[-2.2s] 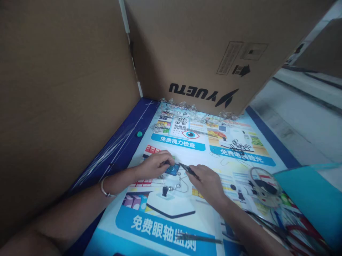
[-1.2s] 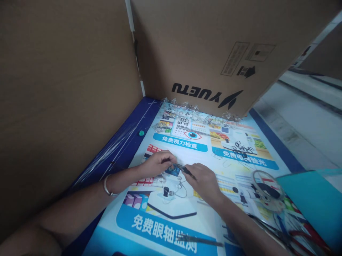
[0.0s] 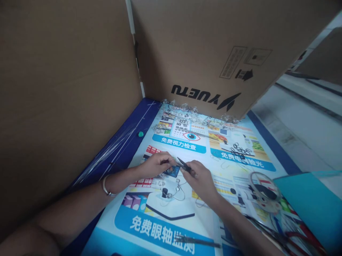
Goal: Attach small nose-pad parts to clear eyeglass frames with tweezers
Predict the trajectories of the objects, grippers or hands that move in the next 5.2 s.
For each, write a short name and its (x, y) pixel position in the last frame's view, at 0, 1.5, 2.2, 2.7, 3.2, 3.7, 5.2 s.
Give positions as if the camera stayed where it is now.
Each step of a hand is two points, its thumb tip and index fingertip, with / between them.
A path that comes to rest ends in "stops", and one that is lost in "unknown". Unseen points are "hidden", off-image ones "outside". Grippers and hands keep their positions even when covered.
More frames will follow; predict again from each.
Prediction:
yellow-handled pliers: (187, 168) (178, 172) (179, 174) (180, 174) (180, 174) (179, 174) (182, 173)
right hand: (184, 169)/(185, 171) (179, 171)/(176, 170) (179, 173)/(177, 173) (181, 173)/(178, 173) (179, 174)/(177, 173) (178, 175)/(176, 175) (180, 173)/(179, 174)

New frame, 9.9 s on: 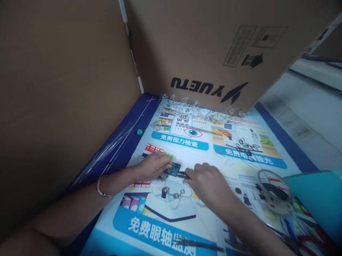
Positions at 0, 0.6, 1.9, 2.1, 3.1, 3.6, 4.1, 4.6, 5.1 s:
thin wire frame with clear bead-like parts: (174, 191) (171, 193) (171, 195) (171, 195) (171, 196) stops
left hand: (171, 165)/(169, 169) (170, 165)/(169, 170) (172, 170)/(171, 174) (172, 170)/(171, 174) (172, 171)/(171, 175) (172, 174)/(172, 178) (169, 174)/(173, 180) (173, 173)/(172, 177) (173, 174)/(173, 178)

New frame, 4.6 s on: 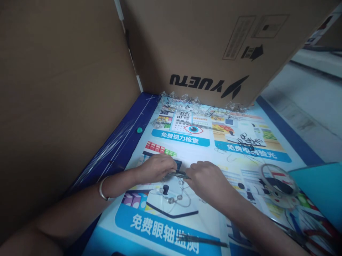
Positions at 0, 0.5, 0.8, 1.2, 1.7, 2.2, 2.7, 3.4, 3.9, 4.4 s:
yellow-handled pliers: (186, 176) (186, 176) (187, 177) (189, 174) (198, 176) (209, 149) (193, 167) (190, 171) stops
right hand: (188, 177)/(191, 179) (186, 179)/(191, 179) (187, 179)/(191, 180) (188, 178)/(191, 176) (195, 178)/(197, 182) (210, 146)/(197, 139) (197, 169)/(193, 169) (193, 172)/(186, 170) (191, 173)/(185, 171) (191, 174)/(186, 172)

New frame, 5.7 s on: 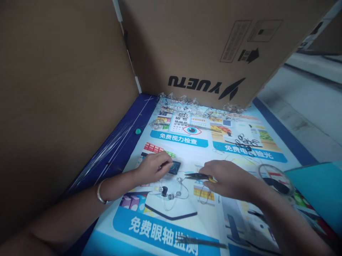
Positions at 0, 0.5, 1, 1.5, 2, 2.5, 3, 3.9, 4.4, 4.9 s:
yellow-handled pliers: (203, 177) (197, 182) (193, 177) (191, 175) (189, 176) (189, 176) (188, 173) (185, 173) stops
thin wire frame with clear bead-like parts: (173, 192) (173, 193) (174, 190) (176, 191) (175, 192) (174, 192) (169, 187) (170, 184) stops
right hand: (206, 180)/(203, 180) (203, 185)/(203, 186) (203, 179)/(202, 184) (203, 177)/(200, 183) (202, 179)/(198, 184) (201, 177)/(198, 183) (198, 174)/(195, 178) (190, 175)/(182, 170) (189, 175)/(183, 170) (188, 176)/(183, 173)

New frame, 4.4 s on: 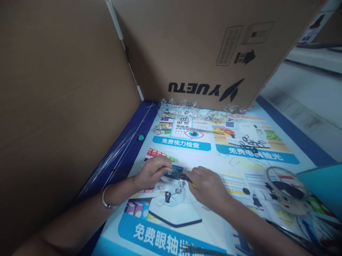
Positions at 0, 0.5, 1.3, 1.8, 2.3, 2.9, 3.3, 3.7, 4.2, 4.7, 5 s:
right hand: (192, 180)/(186, 175) (191, 181)/(186, 178) (191, 182)/(188, 182) (190, 181)/(185, 177) (192, 181)/(186, 176) (193, 181)/(186, 176) (193, 183)/(186, 179) (193, 183)/(187, 182) (194, 181)/(191, 181) (199, 181)/(192, 180) (199, 183)/(194, 183)

